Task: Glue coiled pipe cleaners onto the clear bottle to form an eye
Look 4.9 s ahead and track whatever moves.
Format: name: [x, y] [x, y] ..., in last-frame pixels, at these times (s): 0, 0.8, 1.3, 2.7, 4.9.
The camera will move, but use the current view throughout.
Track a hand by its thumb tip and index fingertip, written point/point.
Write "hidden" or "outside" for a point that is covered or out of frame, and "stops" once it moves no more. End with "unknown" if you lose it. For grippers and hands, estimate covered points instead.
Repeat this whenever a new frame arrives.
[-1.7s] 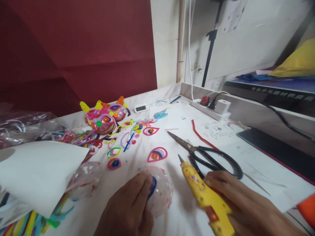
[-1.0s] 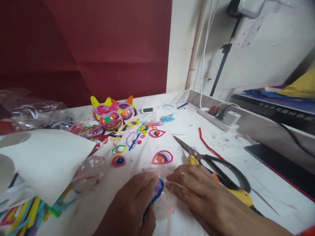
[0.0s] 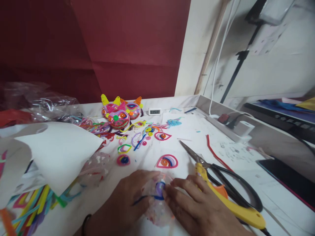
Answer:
clear plastic bottle: [160, 200] [163, 212] [162, 221] [161, 205] [162, 203]
blue pipe cleaner: [157, 197] [160, 201] [161, 214] [159, 204] [159, 192]
left hand: [152, 198]/[160, 176] [162, 203]/[161, 180] [151, 215]/[149, 187] [156, 206]/[162, 190] [150, 202]/[160, 200]
right hand: [166, 206]/[161, 195] [167, 199]/[170, 207] [170, 215]/[165, 213] [171, 209]/[166, 189] unknown

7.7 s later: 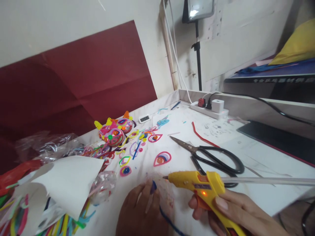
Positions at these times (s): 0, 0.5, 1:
yellow hot glue gun: [203, 187] [198, 189] [193, 192]
blue pipe cleaner: [160, 208] [156, 217] [154, 185]
left hand: [160, 207]/[164, 203] [154, 203]/[158, 191] [151, 200]/[154, 188]

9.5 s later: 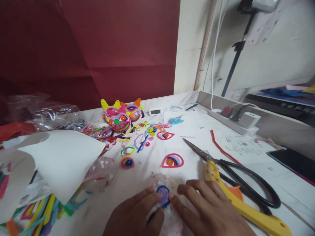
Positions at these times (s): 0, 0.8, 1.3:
right hand: [185, 203]/[171, 200] [183, 202]/[172, 200] [185, 205]/[174, 207]

